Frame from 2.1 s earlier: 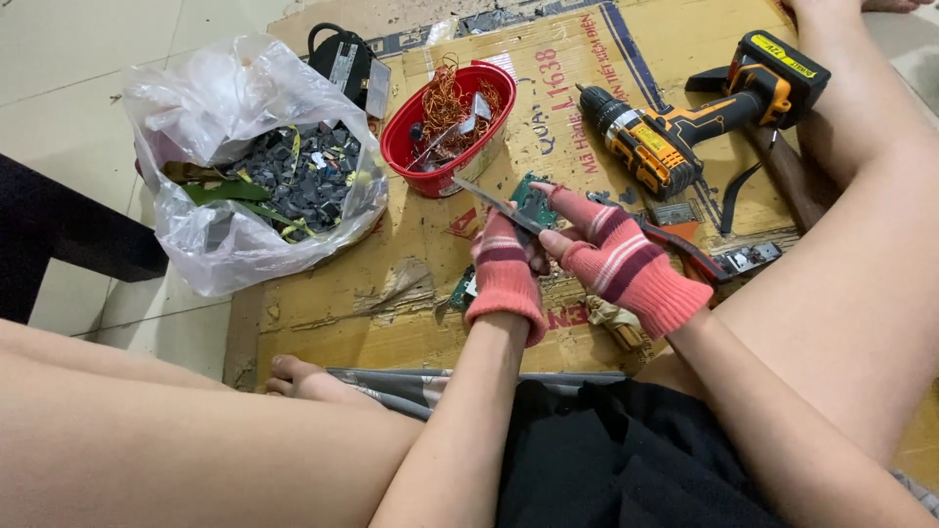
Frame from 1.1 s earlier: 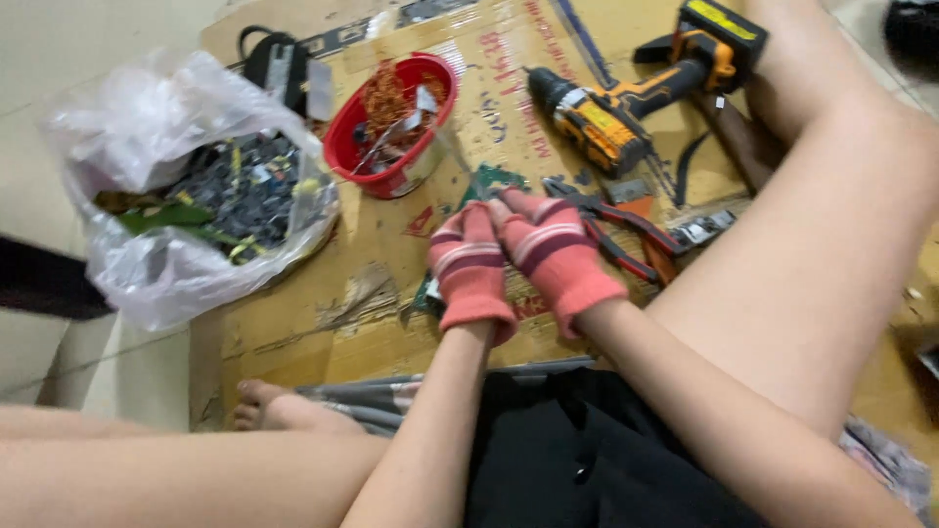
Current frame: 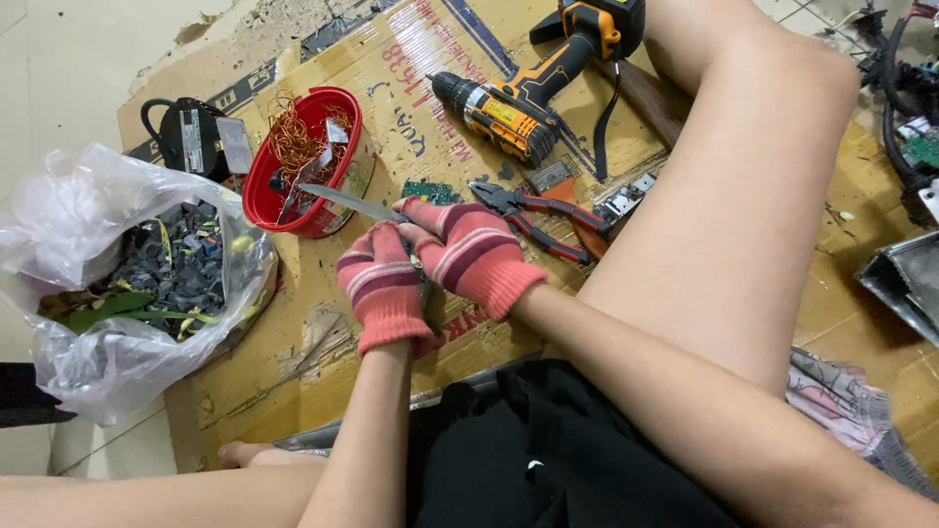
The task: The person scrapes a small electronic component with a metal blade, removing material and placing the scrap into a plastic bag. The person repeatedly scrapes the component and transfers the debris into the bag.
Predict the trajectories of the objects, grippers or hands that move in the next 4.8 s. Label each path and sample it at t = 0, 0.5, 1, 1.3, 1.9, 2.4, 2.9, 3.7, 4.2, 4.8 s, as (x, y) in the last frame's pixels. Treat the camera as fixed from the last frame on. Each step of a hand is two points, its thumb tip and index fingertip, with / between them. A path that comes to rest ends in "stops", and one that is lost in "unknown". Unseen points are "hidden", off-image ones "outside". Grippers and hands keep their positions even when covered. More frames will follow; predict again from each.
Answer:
knife with yellow handle: (393, 216) (398, 222) (439, 192) (443, 189) (431, 209) (449, 198) (492, 190) (521, 184) (426, 191) (401, 215)
small dark electronic component: (409, 243) (412, 242) (452, 225) (442, 223) (417, 220) hidden hidden hidden hidden hidden
small gray transformer with yellow tape: hidden hidden hidden hidden hidden hidden (469, 240) (435, 217) (410, 200) (401, 208)
left hand: (390, 218)/(397, 231) (403, 226)/(410, 238) (430, 225)/(439, 222) (418, 220)/(432, 207) (420, 211)/(427, 211) (383, 237)/(366, 234) (312, 246)/(267, 237) (467, 183)/(476, 201) (363, 171)/(429, 185) (337, 175)/(391, 220)
right hand: (399, 232)/(399, 209) (413, 237)/(407, 210) (438, 202)/(442, 193) (450, 184)/(448, 198) (436, 184)/(441, 232) (450, 174)/(430, 211) (493, 146)/(456, 179) (518, 138)/(491, 168) (431, 198)/(427, 193) (404, 226)/(398, 190)

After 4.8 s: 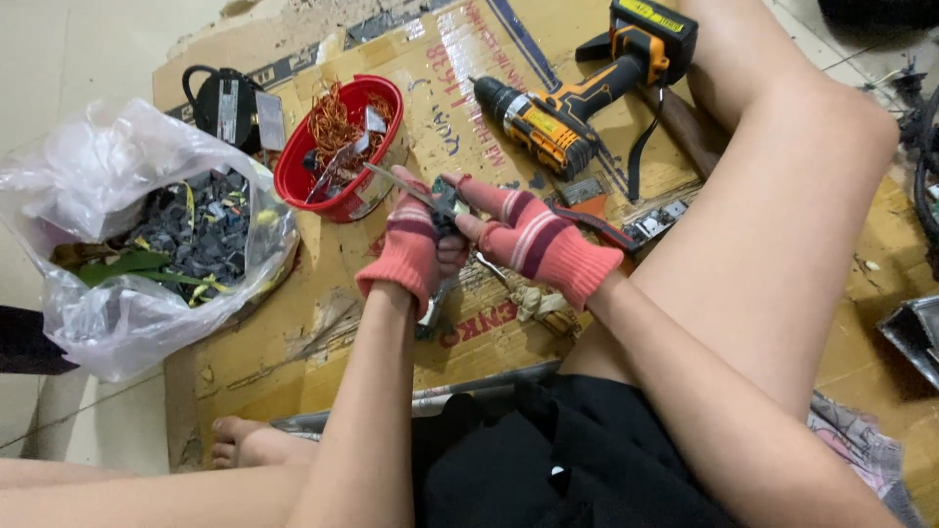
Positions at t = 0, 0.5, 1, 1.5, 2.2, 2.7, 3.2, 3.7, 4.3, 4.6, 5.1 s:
knife with yellow handle: (446, 213) (454, 200) (451, 192) (444, 198) (452, 202) (456, 198) (447, 212) (449, 211) (461, 189) (443, 224) (481, 199)
small gray transformer with yellow tape: (443, 205) (445, 206) (440, 206) (440, 218) (442, 220) (447, 219) (436, 225) (438, 229) (428, 184) (394, 216) (424, 228)
left hand: (381, 164)/(427, 216) (400, 165)/(435, 211) (411, 165)/(436, 205) (415, 167)/(447, 214) (402, 170)/(442, 217) (409, 170)/(458, 221) (394, 160)/(437, 227) (393, 163)/(445, 234) (396, 162)/(415, 175) (356, 186)/(395, 205) (397, 197)/(417, 222)
right hand: (450, 224)/(445, 188) (464, 201)/(446, 184) (457, 188)/(451, 178) (451, 199)/(445, 197) (461, 203)/(448, 199) (468, 198)/(447, 201) (459, 209)/(441, 202) (460, 214)/(445, 206) (469, 187)/(461, 187) (452, 231)/(444, 219) (476, 217)/(472, 208)

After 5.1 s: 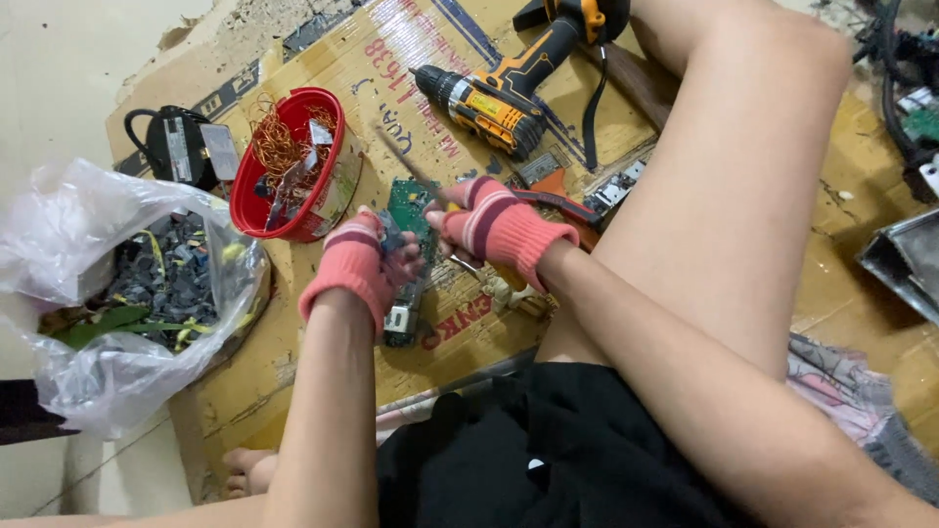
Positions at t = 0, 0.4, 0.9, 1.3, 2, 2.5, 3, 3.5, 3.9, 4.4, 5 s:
knife with yellow handle: (436, 199) (433, 209) (402, 252) (392, 271) (377, 258) (390, 243) (375, 262) (379, 220) (377, 247) (374, 244) (386, 219)
small gray transformer with yellow tape: (390, 238) (414, 287) (389, 268) (382, 263) (383, 260) (386, 261) (380, 263) (386, 259) (373, 248) (373, 249) (382, 246)
left hand: (359, 211)/(388, 232) (387, 279)/(415, 280) (365, 253)/(387, 271) (357, 251)/(381, 269) (357, 242)/(385, 260) (359, 242)/(388, 260) (356, 239)/(386, 256) (360, 237)/(392, 256) (346, 232)/(378, 253) (348, 229)/(381, 251) (355, 222)/(376, 257)
right hand: (433, 220)/(431, 210) (438, 214)/(438, 207) (409, 250)/(406, 246) (388, 273)/(394, 228) (393, 261)/(383, 234) (401, 246)/(392, 227) (373, 269)/(373, 232) (385, 230)/(376, 213) (388, 253)/(380, 212) (395, 260)/(368, 217) (398, 232)/(389, 212)

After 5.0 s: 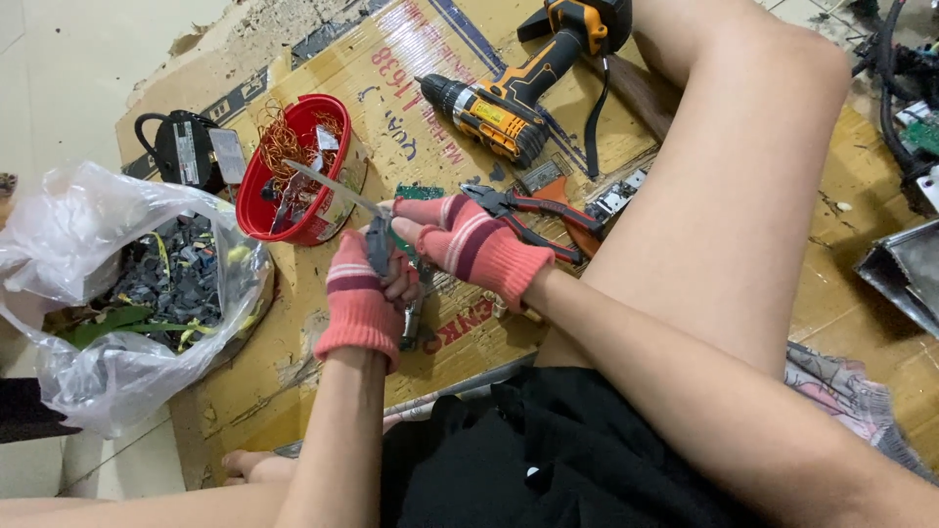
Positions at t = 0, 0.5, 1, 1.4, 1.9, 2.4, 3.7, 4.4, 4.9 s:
knife with yellow handle: (384, 216) (381, 208) (394, 215) (382, 240) (383, 232) (394, 224) (410, 234) (356, 230) (376, 261)
small gray transformer with yellow tape: (380, 243) (388, 250) (396, 246) (385, 255) (389, 253) (399, 256) (426, 235) (400, 234) (408, 231)
left hand: (354, 219)/(374, 255) (352, 226)/(378, 267) (365, 230)/(386, 264) (367, 234)/(385, 264) (378, 237)/(391, 261) (386, 249)/(397, 269) (389, 217)/(418, 237) (383, 207)/(414, 226) (383, 217)/(415, 236)
right hand: (396, 229)/(387, 209) (395, 222)/(383, 205) (397, 212)/(393, 211) (389, 243)/(384, 232) (385, 231)/(387, 225) (404, 218)/(400, 224) (417, 233)/(397, 218) (380, 246)/(361, 237) (379, 267)/(360, 222)

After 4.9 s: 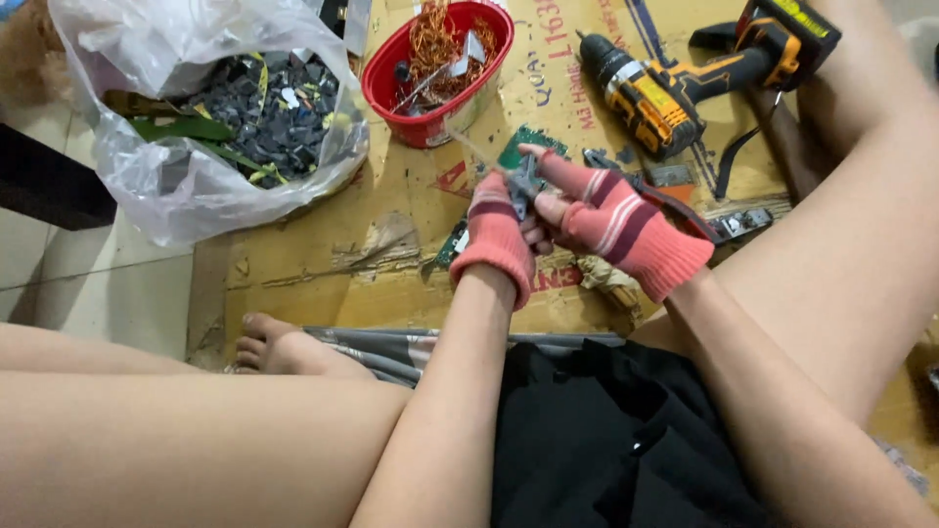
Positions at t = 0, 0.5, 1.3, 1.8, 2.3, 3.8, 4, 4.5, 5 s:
knife with yellow handle: (528, 191) (537, 178) (552, 180) (541, 180) (542, 171) (544, 169) (557, 154) (562, 168) (541, 177)
small gray transformer with yellow tape: (524, 185) (528, 189) (534, 185) (538, 172) (544, 164) (529, 164) (524, 166) (496, 147) (514, 166)
left hand: (507, 161)/(530, 192) (513, 163)/(534, 196) (515, 163)/(541, 194) (519, 152)/(555, 179) (521, 154)/(555, 176) (507, 158)/(527, 166) (516, 146)/(526, 153) (493, 118)/(482, 116) (493, 135)/(502, 121)
right hand: (538, 196)/(526, 148) (533, 193)/(534, 150) (559, 185)/(542, 156) (540, 190)/(537, 150) (545, 182)/(548, 155) (547, 176)/(548, 149) (557, 163)/(552, 146) (561, 162)/(536, 156) (546, 191)/(527, 197)

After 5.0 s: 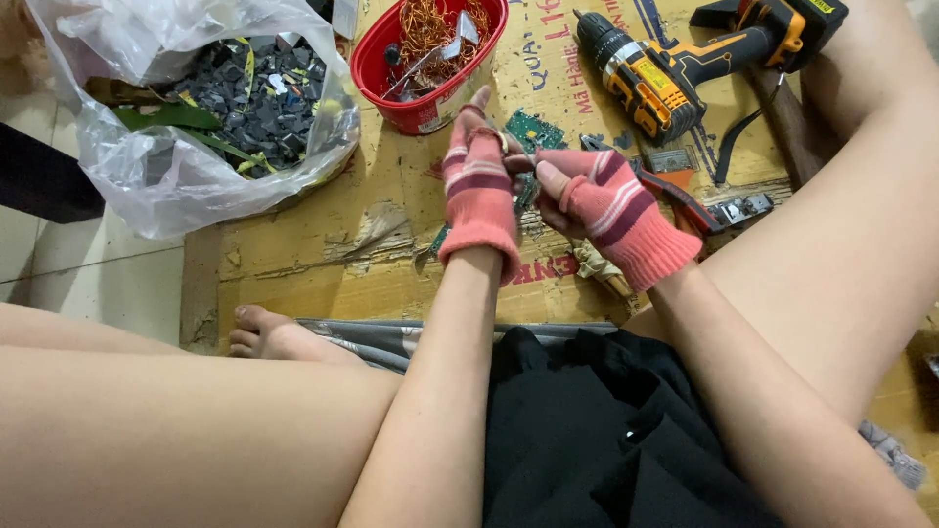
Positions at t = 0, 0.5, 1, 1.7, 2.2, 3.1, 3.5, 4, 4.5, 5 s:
knife with yellow handle: (534, 161) (570, 139) (558, 136) (564, 127) (570, 131) (588, 119) (597, 111) (568, 133) (559, 141) (550, 131)
small gray transformer with yellow tape: (506, 150) (542, 137) (541, 138) (540, 136) (550, 140) (533, 144) (542, 116) (545, 120) (544, 126) (538, 129)
left hand: (484, 118)/(492, 102) (557, 136)/(542, 121) (552, 148)/(543, 115) (543, 160)/(541, 113) (533, 153)/(543, 109) (524, 156)/(549, 128) (537, 142)/(526, 102) (544, 137)/(543, 105) (536, 142)/(537, 108) (539, 136)/(534, 106)
right hand: (539, 175)/(520, 183) (569, 137)/(561, 124) (567, 156)/(563, 126) (568, 141)/(552, 112) (588, 125)/(571, 135) (580, 131)/(586, 112) (591, 116)/(582, 73) (564, 145)/(557, 81) (560, 157)/(549, 96) (550, 151)/(549, 118)

